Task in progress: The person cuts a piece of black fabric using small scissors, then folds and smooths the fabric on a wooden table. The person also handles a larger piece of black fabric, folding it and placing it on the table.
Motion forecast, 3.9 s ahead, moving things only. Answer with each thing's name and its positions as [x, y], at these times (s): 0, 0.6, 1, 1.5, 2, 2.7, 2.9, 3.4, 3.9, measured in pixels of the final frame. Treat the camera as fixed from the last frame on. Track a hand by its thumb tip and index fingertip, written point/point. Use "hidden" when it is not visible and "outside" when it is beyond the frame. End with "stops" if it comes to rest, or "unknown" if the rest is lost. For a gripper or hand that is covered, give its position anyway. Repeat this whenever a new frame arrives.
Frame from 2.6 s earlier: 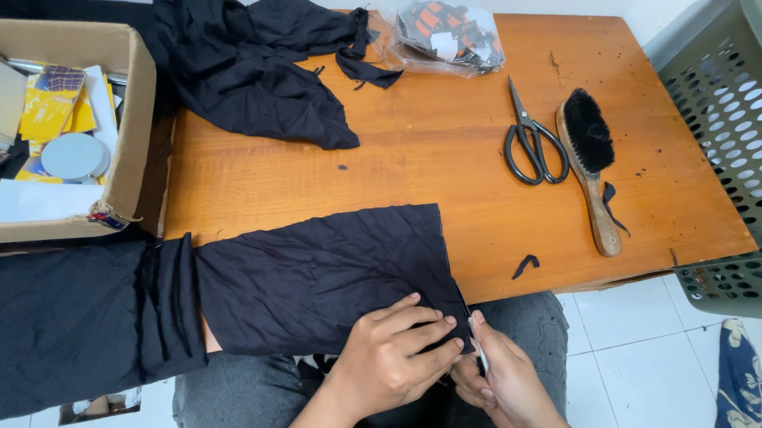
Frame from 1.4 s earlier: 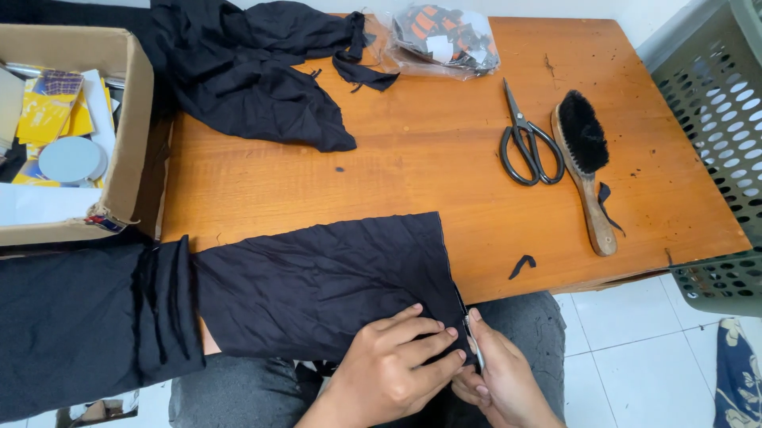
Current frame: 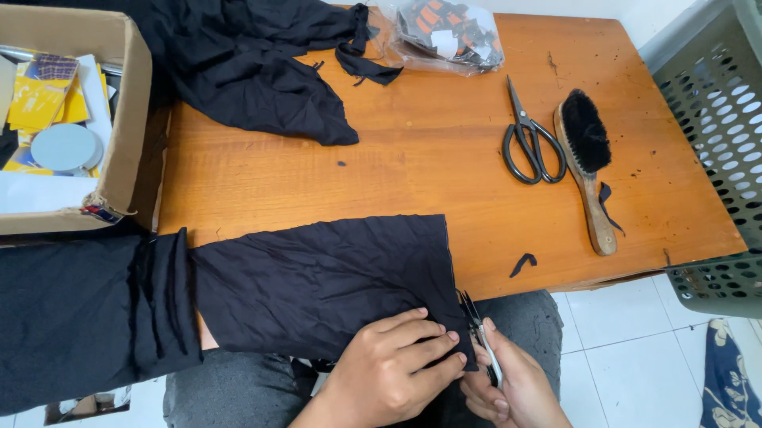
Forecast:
left hand: [459, 361]/[458, 363] [455, 367]/[467, 364] [453, 359]/[459, 355] [467, 375]/[466, 370] stops
right hand: [486, 319]/[479, 362] [478, 318]/[470, 360] [481, 326]/[469, 388] [476, 314]/[487, 358] [481, 313]/[478, 352] [478, 313]/[486, 353] stops

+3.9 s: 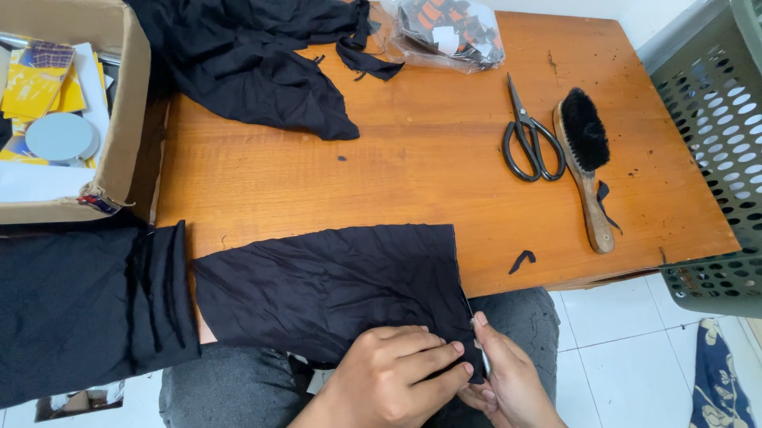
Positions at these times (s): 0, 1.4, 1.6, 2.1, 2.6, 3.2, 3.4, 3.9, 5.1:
black fabric piece: [338, 291] [343, 290] [344, 290] [345, 290] [362, 296] [475, 345] [486, 332] [479, 341] [390, 213]
small thread snips: [476, 333] [477, 341] [472, 337] [473, 344] [481, 343] [511, 317] [530, 318] [533, 321] [414, 119]
left hand: [463, 370]/[461, 372] [460, 367]/[467, 366] [464, 367]/[465, 369] [464, 365]/[465, 360] [434, 345]/[444, 333] [488, 283]/[479, 254] [480, 294]/[470, 255] [467, 307]/[450, 307] [316, 167]/[298, 200]
right hand: [477, 313]/[483, 352] [483, 325]/[473, 381] [476, 329]/[479, 376] [482, 335]/[452, 379] [488, 328]/[472, 368] [470, 322]/[494, 334] [490, 322]/[515, 336] [496, 325]/[521, 341] [381, 158]/[419, 143]

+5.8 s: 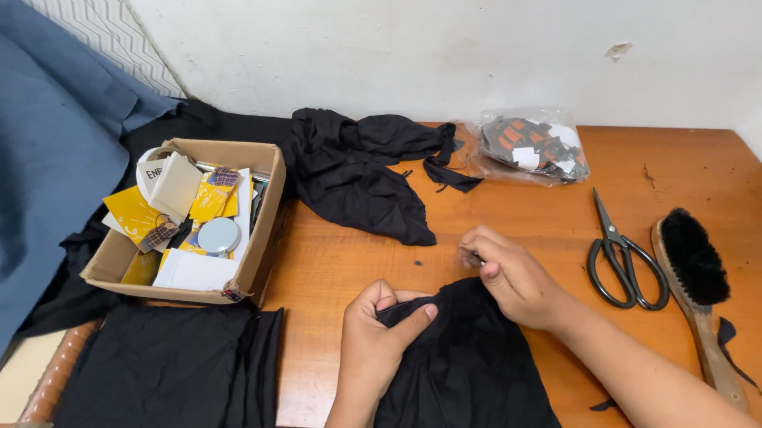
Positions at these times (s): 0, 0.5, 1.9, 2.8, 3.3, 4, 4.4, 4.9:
black fabric piece: [467, 366] [483, 382] [482, 386] [481, 387] [480, 384] [481, 375] [483, 378] [481, 372]
small thread snips: [474, 259] [466, 294] [455, 309] [453, 309] [459, 303] [500, 281] [495, 297] [510, 278]
left hand: [432, 308]/[383, 319] [472, 324]/[419, 329] [467, 318]/[410, 326] [468, 319]/[410, 327] [467, 319]/[413, 327] [457, 307]/[420, 315] [460, 305]/[433, 281] [438, 294]/[415, 321]
right hand: [490, 265]/[462, 270] [473, 272]/[495, 301] [466, 276]/[491, 306] [465, 280]/[482, 311] [468, 275]/[493, 305] [464, 291]/[470, 300] [458, 318]/[468, 319] [470, 302]/[504, 305]

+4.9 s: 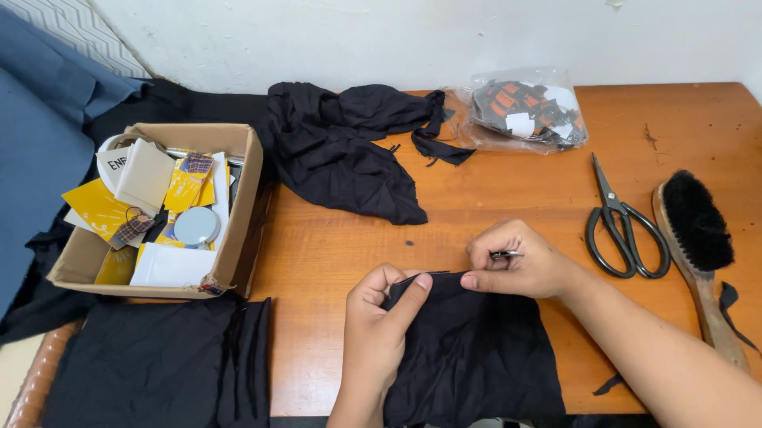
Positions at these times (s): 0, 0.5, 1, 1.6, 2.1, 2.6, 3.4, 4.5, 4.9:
small thread snips: [502, 254] [488, 244] [454, 268] [445, 282] [445, 282] [446, 281] [446, 284] [477, 257] [451, 272]
left hand: [426, 276]/[403, 305] [448, 290]/[403, 311] [441, 288]/[394, 314] [445, 292]/[402, 316] [446, 292]/[400, 318] [448, 293]/[405, 319] [452, 293]/[410, 319] [437, 282]/[398, 311] [440, 286]/[398, 315]
right hand: [460, 282]/[497, 283] [490, 259]/[445, 240] [464, 241]/[479, 277] [458, 252]/[486, 280] [457, 250]/[486, 283] [460, 248]/[490, 279] [459, 251]/[488, 281] [472, 277]/[457, 269] [463, 245]/[486, 271]

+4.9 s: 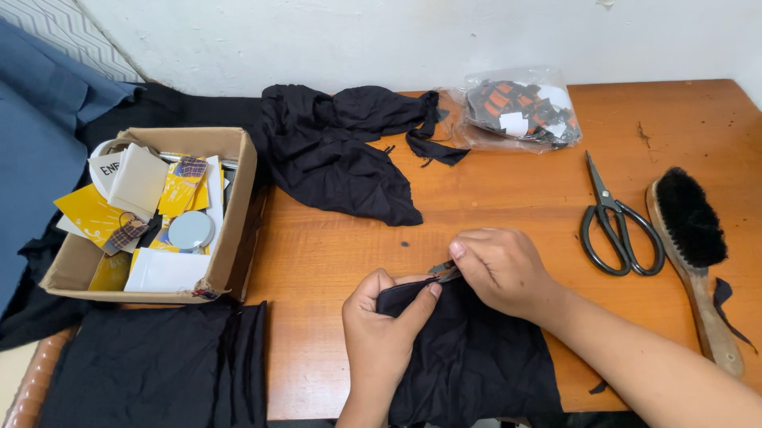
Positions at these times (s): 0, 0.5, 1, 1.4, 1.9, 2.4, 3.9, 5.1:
small thread snips: [445, 271] [440, 278] [441, 279] [441, 280] [439, 285] stops
left hand: [434, 286]/[393, 315] [439, 288]/[394, 316] [441, 289]/[394, 318] [442, 291]/[400, 317] [449, 294]/[410, 316] [450, 294]/[408, 318] [452, 294]/[415, 318] [455, 296]/[426, 316]
right hand: [457, 244]/[480, 269] [452, 250]/[475, 274] [451, 249]/[479, 275] [454, 249]/[481, 276] [452, 255]/[462, 280] [452, 253]/[467, 279] [449, 258]/[471, 287] [449, 259]/[465, 294]

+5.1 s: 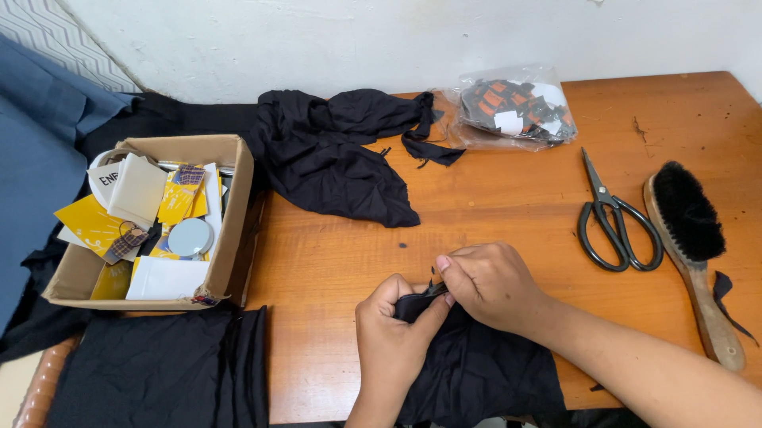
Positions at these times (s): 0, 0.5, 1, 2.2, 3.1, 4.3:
black fabric piece: [481, 367] [481, 368] [485, 363] [481, 351] stops
small thread snips: [437, 289] [437, 289] [465, 271] [470, 252] [479, 260] [468, 249]
left hand: [451, 296]/[422, 316] [452, 295]/[423, 317] [453, 298]/[412, 319] [412, 278]/[399, 277] [444, 287]/[421, 296] [434, 282]/[440, 279]
right hand: [444, 259]/[461, 294] [444, 258]/[463, 293] [467, 282]/[422, 279] [442, 258]/[428, 267] [440, 275]/[442, 279] [482, 224]/[440, 268]

